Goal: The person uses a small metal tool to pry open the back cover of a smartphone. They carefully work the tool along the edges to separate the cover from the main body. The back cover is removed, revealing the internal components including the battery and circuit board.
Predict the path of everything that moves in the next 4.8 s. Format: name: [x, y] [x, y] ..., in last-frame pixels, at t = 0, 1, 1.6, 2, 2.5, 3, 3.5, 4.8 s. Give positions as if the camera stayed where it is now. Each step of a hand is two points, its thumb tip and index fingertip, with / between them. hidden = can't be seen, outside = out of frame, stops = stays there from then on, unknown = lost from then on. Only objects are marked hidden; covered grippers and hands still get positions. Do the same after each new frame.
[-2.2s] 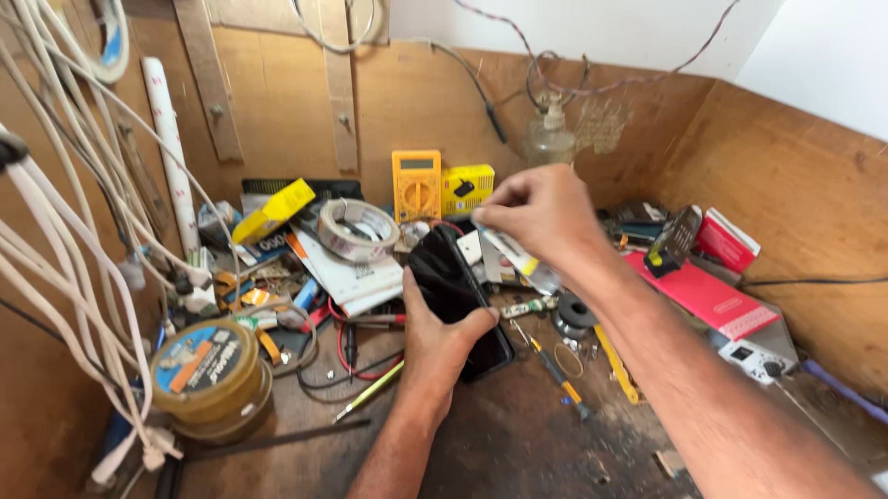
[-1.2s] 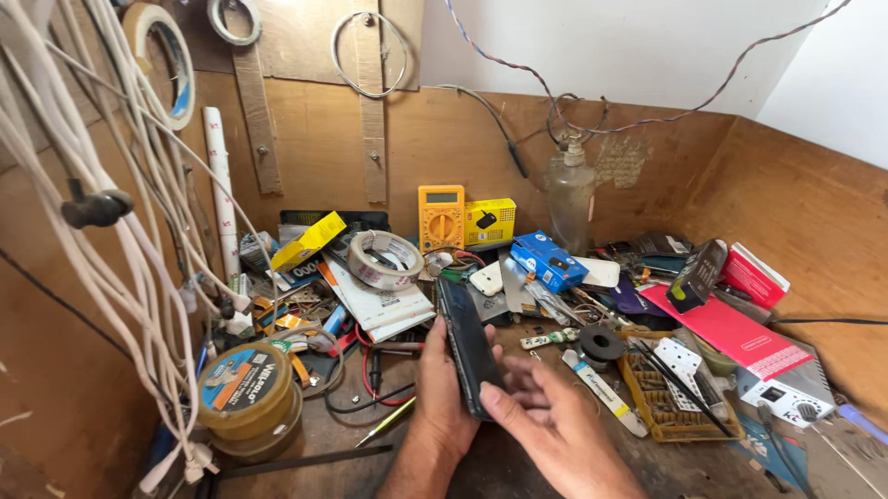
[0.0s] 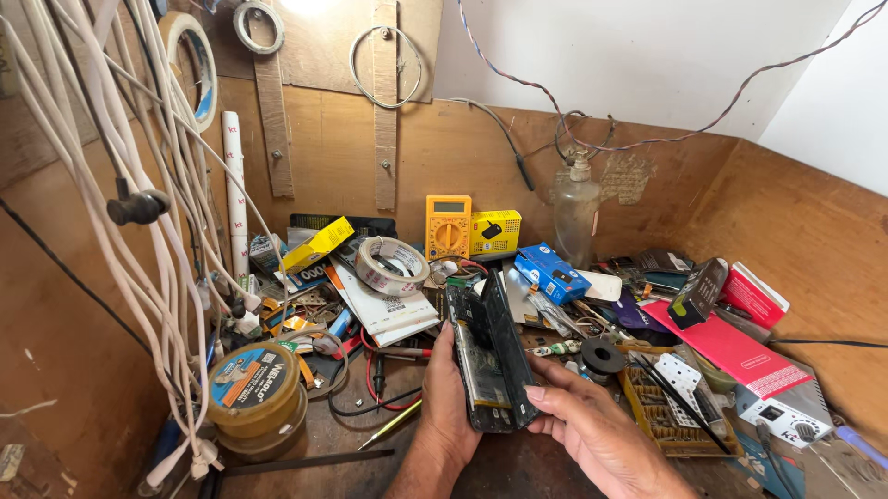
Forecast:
black phone cover panel: [508, 347] [525, 346] [575, 318] [591, 311] [586, 315] stops
left hand: [448, 324]/[494, 322] [435, 319]/[476, 309] [428, 317]/[472, 306] [427, 320]/[460, 310] [432, 312]/[461, 315] [428, 309]/[459, 315] [423, 317]/[468, 307] [430, 312]/[490, 301]
right hand: [541, 391]/[519, 362] [573, 373]/[544, 374] [622, 347]/[599, 344] [633, 330]/[622, 328] [626, 329]/[615, 326] [612, 335]/[620, 319] [608, 340]/[622, 324] [587, 353]/[600, 329]

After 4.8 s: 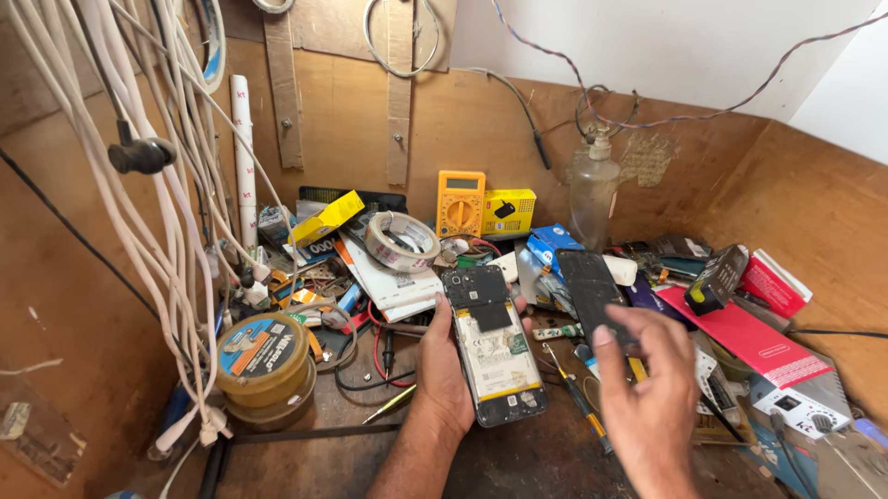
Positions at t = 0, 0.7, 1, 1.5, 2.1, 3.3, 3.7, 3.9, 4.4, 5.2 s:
black smartphone body: [493, 345] [497, 345] [500, 342] [503, 348] [502, 351] [500, 355] [502, 355] [501, 356] [498, 356] [490, 422]
left hand: [440, 296]/[502, 286] [477, 307]/[503, 293] [506, 330]/[500, 289] [494, 317]/[503, 295] [496, 313]/[502, 298] [471, 298]/[500, 298] [505, 330]/[503, 303] [505, 330]/[503, 302] [501, 323]/[485, 279] [486, 395]/[456, 340]
right hand: [600, 342]/[614, 318] [538, 372]/[519, 367] [538, 379]/[519, 368] [554, 376]/[523, 366] [559, 380]/[530, 367] [543, 379]/[528, 369] [542, 380]/[530, 372] [541, 379]/[529, 372] [633, 389]/[636, 371] [573, 404]/[590, 397]

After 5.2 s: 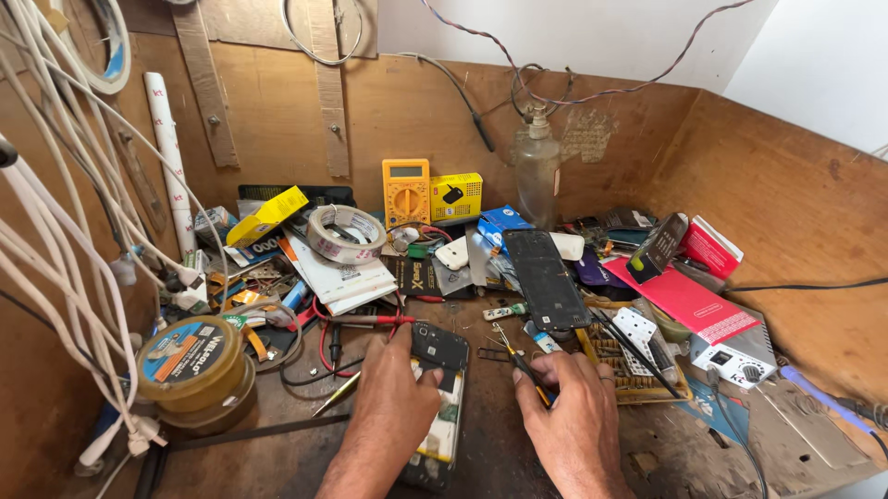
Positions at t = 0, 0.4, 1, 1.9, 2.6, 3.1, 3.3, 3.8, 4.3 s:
black smartphone body: [436, 405] [432, 405] [432, 405] [432, 383] [437, 390] [435, 387] [437, 387] [434, 382] [438, 372]
orange and black screwdriver: [529, 373] [531, 379] hidden hidden hidden [548, 363] [548, 363] hidden hidden
slim gold-green screwdriver: [337, 394] [337, 394] [376, 320] [543, 337] [519, 342] [577, 287] [559, 306] [516, 282] [501, 294]
left hand: [435, 378]/[404, 328] [413, 366]/[403, 328] [344, 370]/[353, 336] [457, 421]/[413, 346] [457, 428]/[417, 354] [456, 429]/[416, 352] [461, 422]/[414, 348] [456, 413]/[414, 338] [460, 402]/[410, 326]
right hand: [521, 380]/[537, 371] [518, 377]/[533, 372] [529, 356]/[540, 343] [519, 335]/[527, 344] [501, 358]/[516, 340] [566, 290]/[556, 277] [563, 273]/[548, 276] [514, 279]/[518, 262] [497, 298]/[522, 253]

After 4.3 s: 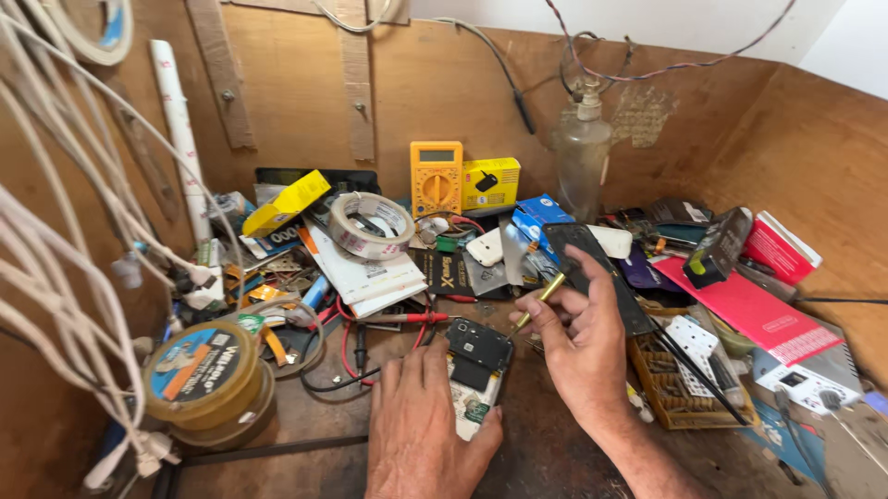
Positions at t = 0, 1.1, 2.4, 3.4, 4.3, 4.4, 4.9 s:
slim gold-green screwdriver: [540, 301] [487, 292] [500, 302] [501, 304] [511, 304] [511, 300] [498, 308]
left hand: [491, 420]/[436, 332] [488, 395]/[438, 321] [491, 406]/[435, 324] [454, 359]/[427, 351] [487, 415]/[437, 328] stops
right hand: [534, 304]/[565, 254] [473, 311]/[487, 247] [481, 324]/[500, 259] [479, 325]/[507, 257] [493, 321]/[519, 261] [499, 314]/[520, 257] [497, 306]/[502, 272]

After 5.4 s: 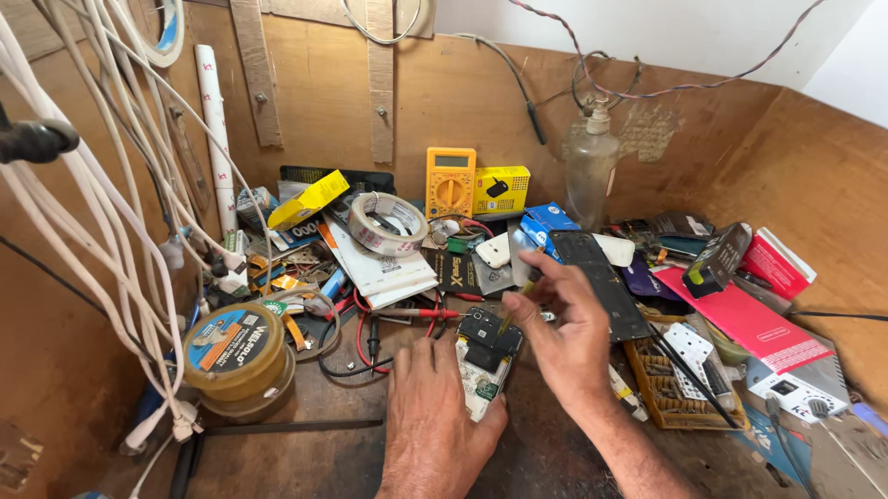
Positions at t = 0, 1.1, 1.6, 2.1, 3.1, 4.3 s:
slim gold-green screwdriver: [516, 301] [514, 303] [514, 297] [555, 295] [536, 298] [538, 305]
left hand: [495, 403]/[452, 329] [499, 411]/[456, 343] [501, 413]/[458, 352] [501, 414]/[457, 343] [499, 412]/[458, 341] [496, 412]/[454, 349]
right hand: [514, 297]/[525, 258] [511, 302]/[521, 255] [502, 312]/[525, 253] [551, 296]/[582, 239] [519, 305]/[544, 253] [527, 314]/[549, 261]

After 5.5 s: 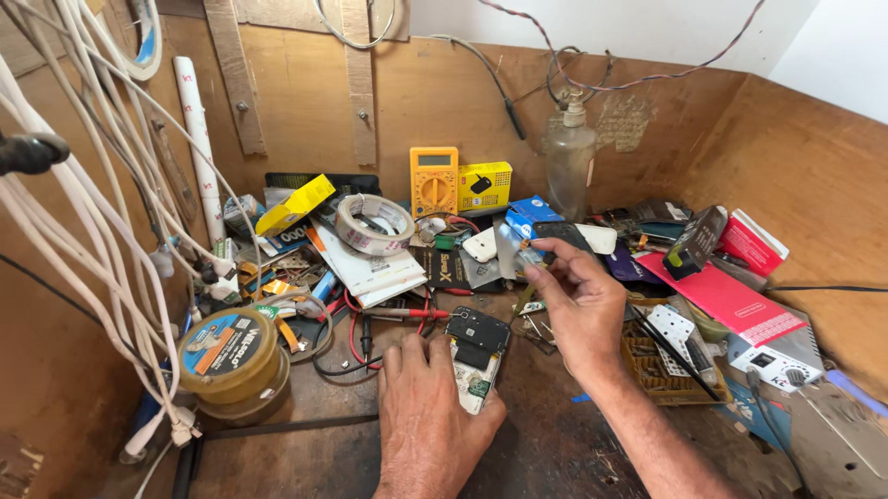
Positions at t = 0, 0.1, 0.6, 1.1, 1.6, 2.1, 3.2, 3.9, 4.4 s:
black smartphone body: [469, 374] [467, 374] [476, 377] [474, 378] [471, 374] [473, 375] [449, 377] [478, 363] [471, 367]
slim gold-green screwdriver: [526, 294] [529, 289] [528, 287] [528, 293] [524, 269] [531, 272] [547, 285] [562, 285] [561, 331]
left hand: [489, 400]/[443, 340] [488, 400]/[442, 342] [494, 405]/[451, 332] [496, 404]/[444, 329] [495, 400]/[440, 324] [496, 398]/[439, 321] [510, 330]/[509, 323] [489, 350]/[485, 325] [477, 354]/[465, 336]
right hand: [528, 272]/[536, 239] [537, 275]/[540, 240] [523, 280]/[535, 242] [531, 274]/[534, 240] [515, 278]/[524, 236] [524, 281]/[537, 227] [557, 276]/[583, 230] [567, 279]/[598, 236] [537, 344]/[548, 332]

